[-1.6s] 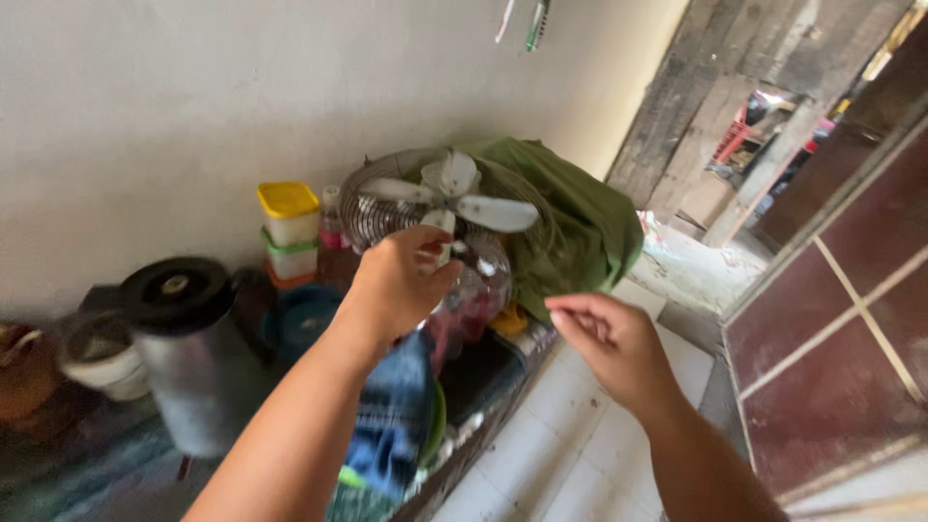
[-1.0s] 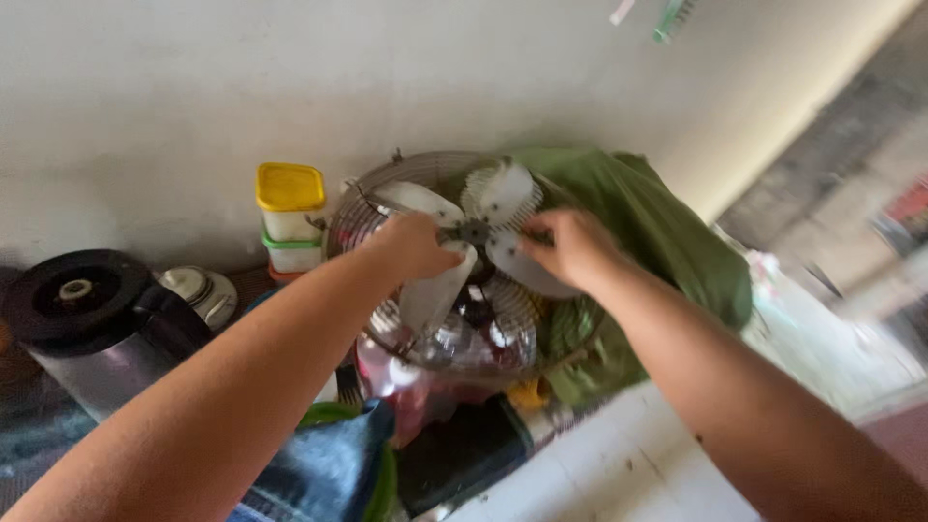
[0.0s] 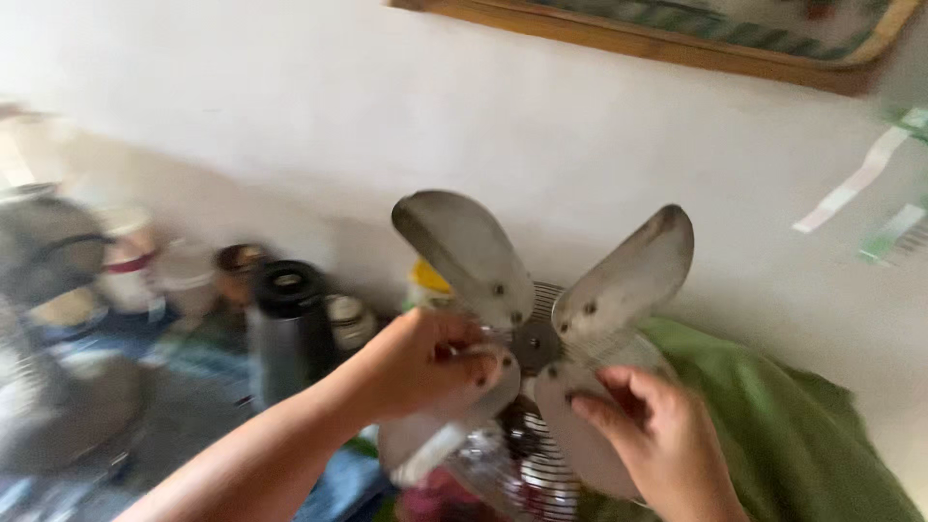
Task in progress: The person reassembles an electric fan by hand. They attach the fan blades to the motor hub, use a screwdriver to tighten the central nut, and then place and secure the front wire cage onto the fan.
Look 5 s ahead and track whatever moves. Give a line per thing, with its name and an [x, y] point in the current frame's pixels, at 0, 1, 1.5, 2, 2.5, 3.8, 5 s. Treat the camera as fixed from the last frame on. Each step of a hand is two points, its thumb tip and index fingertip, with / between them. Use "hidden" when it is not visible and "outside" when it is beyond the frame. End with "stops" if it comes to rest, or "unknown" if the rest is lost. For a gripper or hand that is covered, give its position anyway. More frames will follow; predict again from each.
four-blade metal fan propeller: [535, 345] outside outside outside outside outside outside
left hand: [483, 368]/[491, 362] outside outside outside outside outside outside
right hand: [579, 405]/[583, 393] outside [53, 469]/[64, 450] [8, 425]/[26, 414] outside/[0, 400] outside outside

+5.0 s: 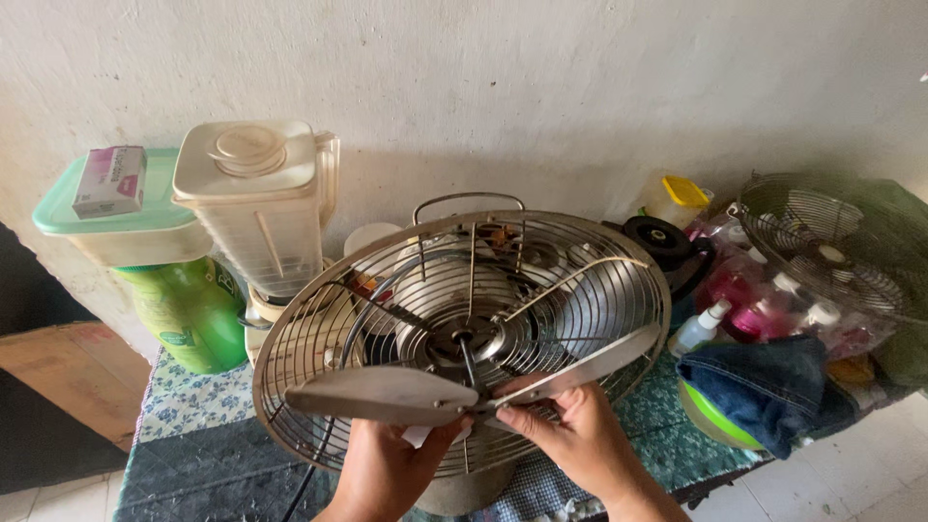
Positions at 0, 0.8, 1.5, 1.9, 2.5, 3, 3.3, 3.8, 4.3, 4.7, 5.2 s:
four-blade metal fan propeller: [484, 409] [473, 426] [476, 422] [472, 414] [477, 411] [478, 407] [476, 407] [472, 396] stops
left hand: [463, 424]/[457, 399] [467, 445]/[461, 363] [466, 440]/[456, 385] [463, 429]/[448, 380] [463, 427]/[448, 390] [464, 427]/[449, 396] [462, 429]/[438, 387] [460, 419]/[443, 378] [466, 415]/[447, 375] [470, 413]/[453, 382] [411, 466]/[392, 413]
right hand: [502, 418]/[499, 401] [481, 435]/[469, 369] [483, 434]/[466, 382] [491, 421]/[476, 381] [492, 421]/[479, 378] [488, 416]/[476, 375] [490, 420]/[481, 377] [490, 406]/[482, 389] [488, 407]/[482, 387] [494, 407]/[487, 389] [584, 423]/[589, 388]

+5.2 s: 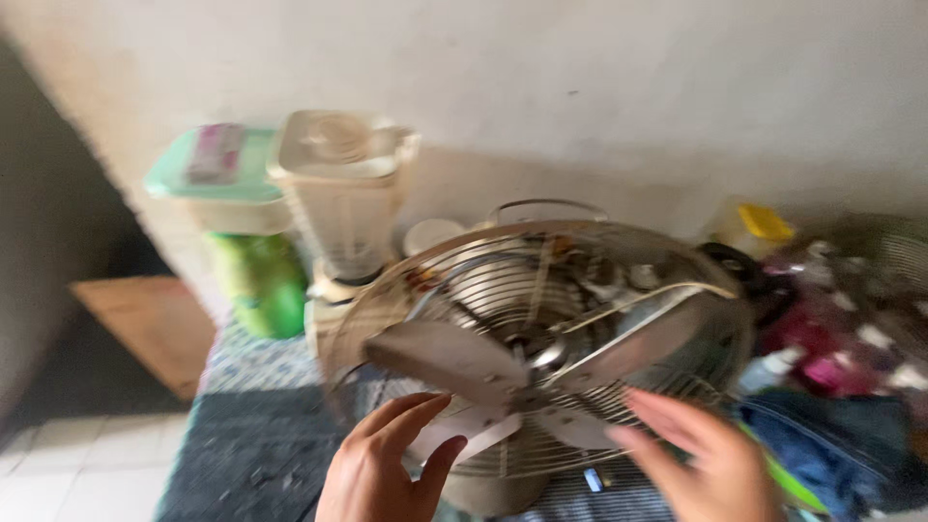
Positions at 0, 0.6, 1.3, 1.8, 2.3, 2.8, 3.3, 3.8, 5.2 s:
small metal screw: hidden hidden hidden outside [536, 446] [621, 356] [678, 328] [602, 337] [559, 332]
left hand: [455, 447]/[443, 393] [245, 490]/[269, 464] [216, 476]/[229, 469] outside [544, 464]/[529, 432] [598, 403]/[597, 386] [594, 406]/[587, 390] [552, 447]/[543, 429] [524, 425]/[515, 358]
right hand: [632, 442]/[641, 408] outside outside outside [552, 488]/[551, 458] [626, 373]/[625, 347] [683, 351]/[672, 325] [613, 355]/[602, 333] [566, 341]/[569, 335]

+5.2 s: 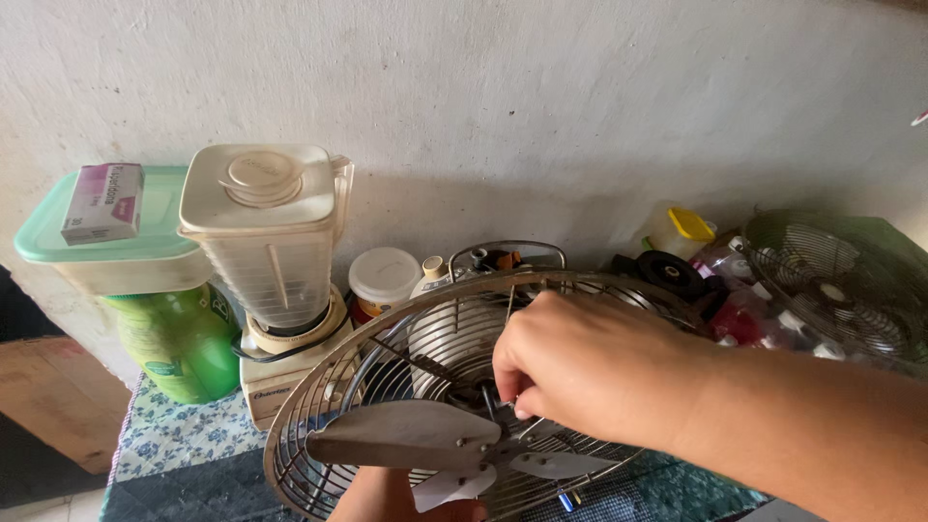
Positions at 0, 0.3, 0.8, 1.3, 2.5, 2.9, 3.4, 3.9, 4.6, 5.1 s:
four-blade metal fan propeller: [497, 452] [508, 456] [520, 452] [523, 454] [526, 448] [526, 448] [526, 449] [525, 451] stops
left hand: [484, 495]/[467, 422] [493, 490]/[485, 432] [509, 468]/[497, 435] stops
right hand: [521, 416]/[523, 405] [525, 425]/[518, 406] [537, 406]/[529, 412] [529, 415]/[528, 423] [528, 413]/[530, 423] [531, 416]/[527, 423] [532, 418]/[524, 423] [530, 413]/[526, 424] [526, 414]/[524, 423] [517, 411]/[522, 425]

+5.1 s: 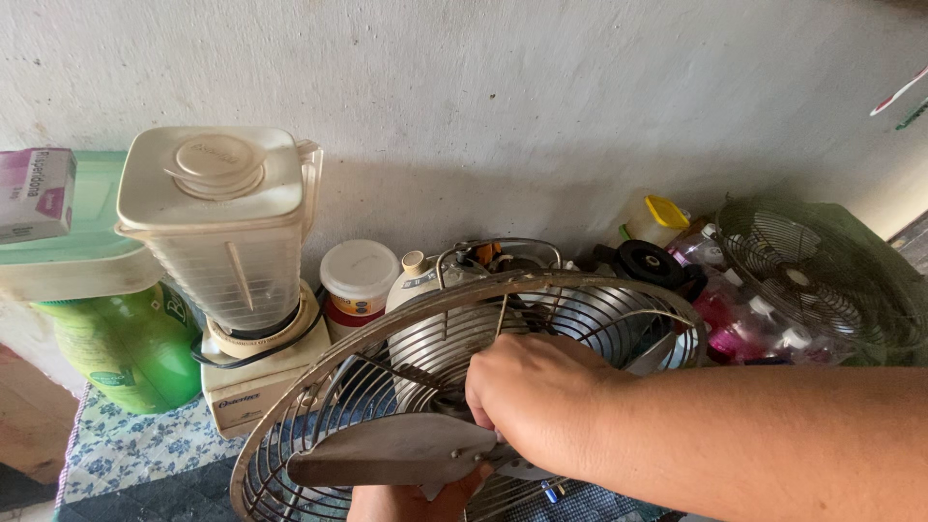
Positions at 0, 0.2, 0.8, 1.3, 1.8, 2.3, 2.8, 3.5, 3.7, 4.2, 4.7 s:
right hand: [497, 414]/[503, 428] [502, 416]/[507, 430] [499, 415]/[496, 425] [504, 415]/[507, 428] [517, 419]/[531, 432] [516, 417]/[527, 429] [508, 416]/[517, 427] [509, 411]/[505, 422] [510, 413]/[510, 424] [508, 412]/[499, 415] [691, 478]/[666, 443]

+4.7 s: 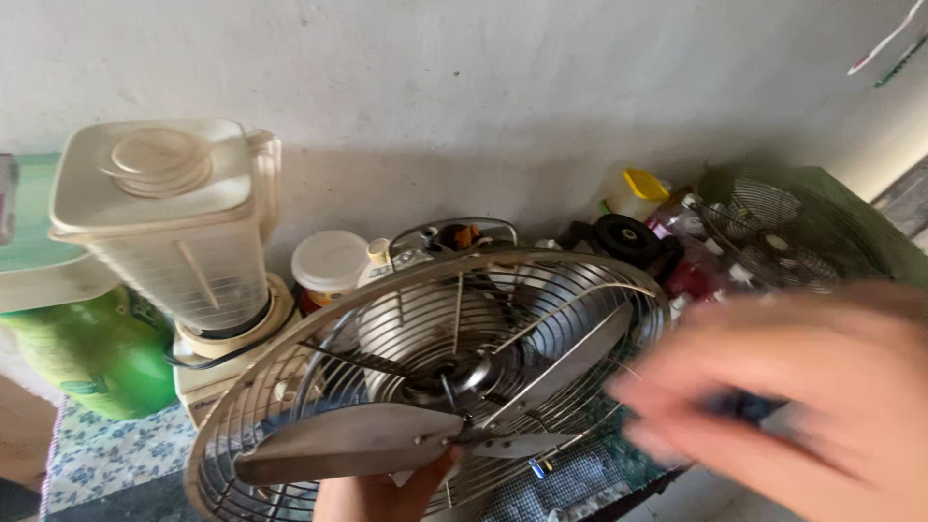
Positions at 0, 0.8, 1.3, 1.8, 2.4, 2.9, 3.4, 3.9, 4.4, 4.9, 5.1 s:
screwdriver with blue and amber handle: [541, 467] [548, 463] [646, 448] [603, 424] [501, 364] [483, 372] [478, 371] stops
left hand: [454, 453]/[445, 418] [444, 452]/[436, 435] [450, 448]/[442, 425] [451, 452]/[438, 420] [449, 452]/[431, 416] [451, 449]/[427, 411] [449, 454]/[430, 415] [450, 456]/[429, 416] [451, 457]/[431, 422] stops
right hand: [667, 457]/[642, 423] [537, 469]/[549, 446] [647, 453]/[652, 429] unknown

